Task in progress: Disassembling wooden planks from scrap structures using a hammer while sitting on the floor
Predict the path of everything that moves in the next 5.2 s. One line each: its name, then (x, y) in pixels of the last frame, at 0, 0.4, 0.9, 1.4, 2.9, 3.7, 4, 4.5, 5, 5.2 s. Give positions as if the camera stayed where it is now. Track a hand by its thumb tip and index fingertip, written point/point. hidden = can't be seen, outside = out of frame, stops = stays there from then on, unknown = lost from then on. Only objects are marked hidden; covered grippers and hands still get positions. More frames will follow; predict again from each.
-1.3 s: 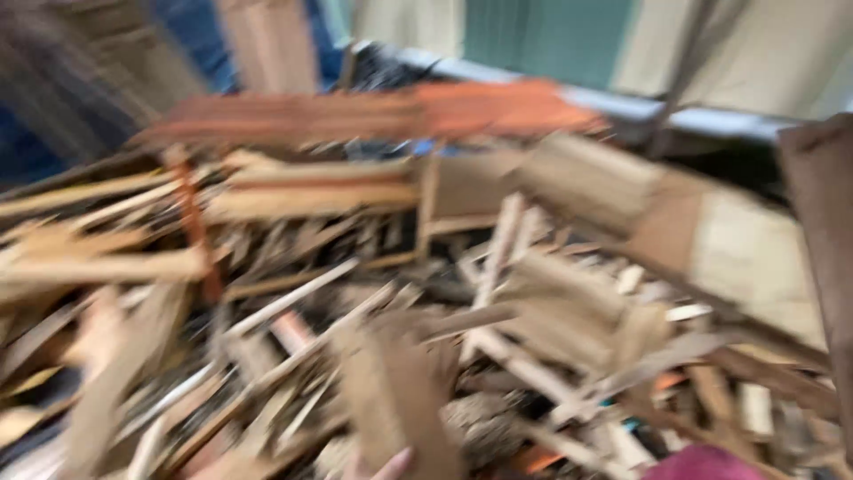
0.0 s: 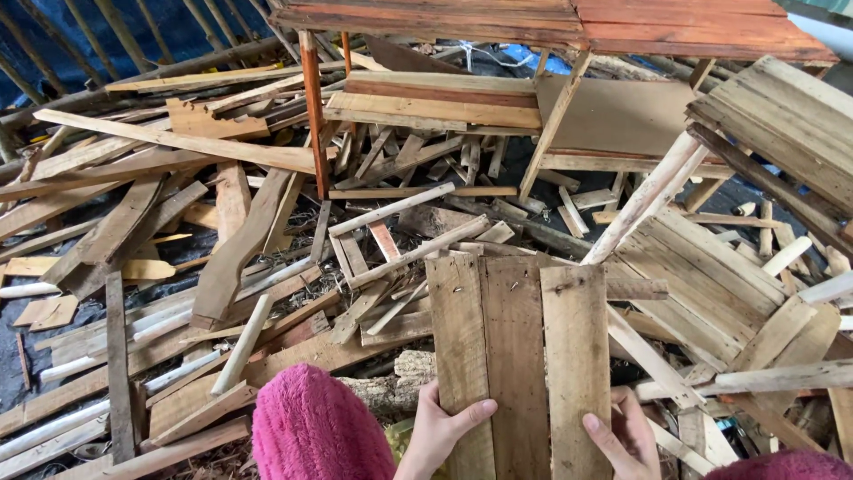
three-plank wooden panel with crossbar: (520, 380) (525, 385) (533, 390) (538, 397) (479, 413) (460, 399) (460, 371) (478, 410) (484, 412) (483, 415)
left hand: (489, 407)/(478, 391) (493, 412)/(481, 394) (498, 422)/(489, 399) (504, 431)/(493, 404) (466, 410)/(435, 376) (452, 403)/(415, 366) (457, 377)/(419, 360) (450, 358)/(440, 348) (438, 363)/(442, 356) (440, 366)/(439, 362)
right hand: (591, 422)/(593, 406) (595, 422)/(599, 402) (582, 428)/(593, 388) (568, 445)/(572, 419) (484, 409)/(511, 423) (474, 404)/(484, 411) (466, 400)/(483, 404) (505, 422)/(495, 388) (515, 420)/(506, 390) (516, 425)/(505, 389)

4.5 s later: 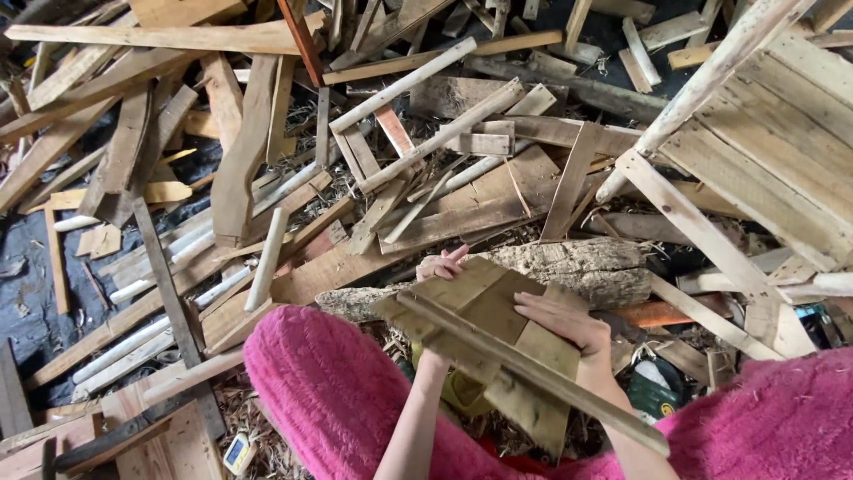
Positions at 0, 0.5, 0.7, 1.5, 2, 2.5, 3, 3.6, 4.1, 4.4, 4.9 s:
three-plank wooden panel with crossbar: (496, 336) (498, 345) (498, 346) (499, 347) (501, 347) (500, 350) (505, 301) (502, 311) (502, 305) (508, 295) (519, 280)
left hand: (464, 279)/(452, 268) (443, 293)/(452, 280) (448, 293)/(451, 284) (447, 283)/(450, 285) (447, 272)/(452, 286) (447, 277)/(453, 289) (495, 287)/(455, 273) (488, 287)/(456, 277) (431, 324)/(426, 333) (437, 364)/(435, 363) (431, 368)/(430, 369)
right hand: (525, 351)/(516, 312) (534, 354)/(524, 321) (536, 359)/(524, 318) (537, 350)/(526, 317) (555, 373)/(532, 321) (549, 369)/(530, 323) (511, 309)/(526, 312) (513, 307)/(518, 323) (513, 310)/(521, 312) (516, 310)/(534, 310) (526, 286)/(538, 288)

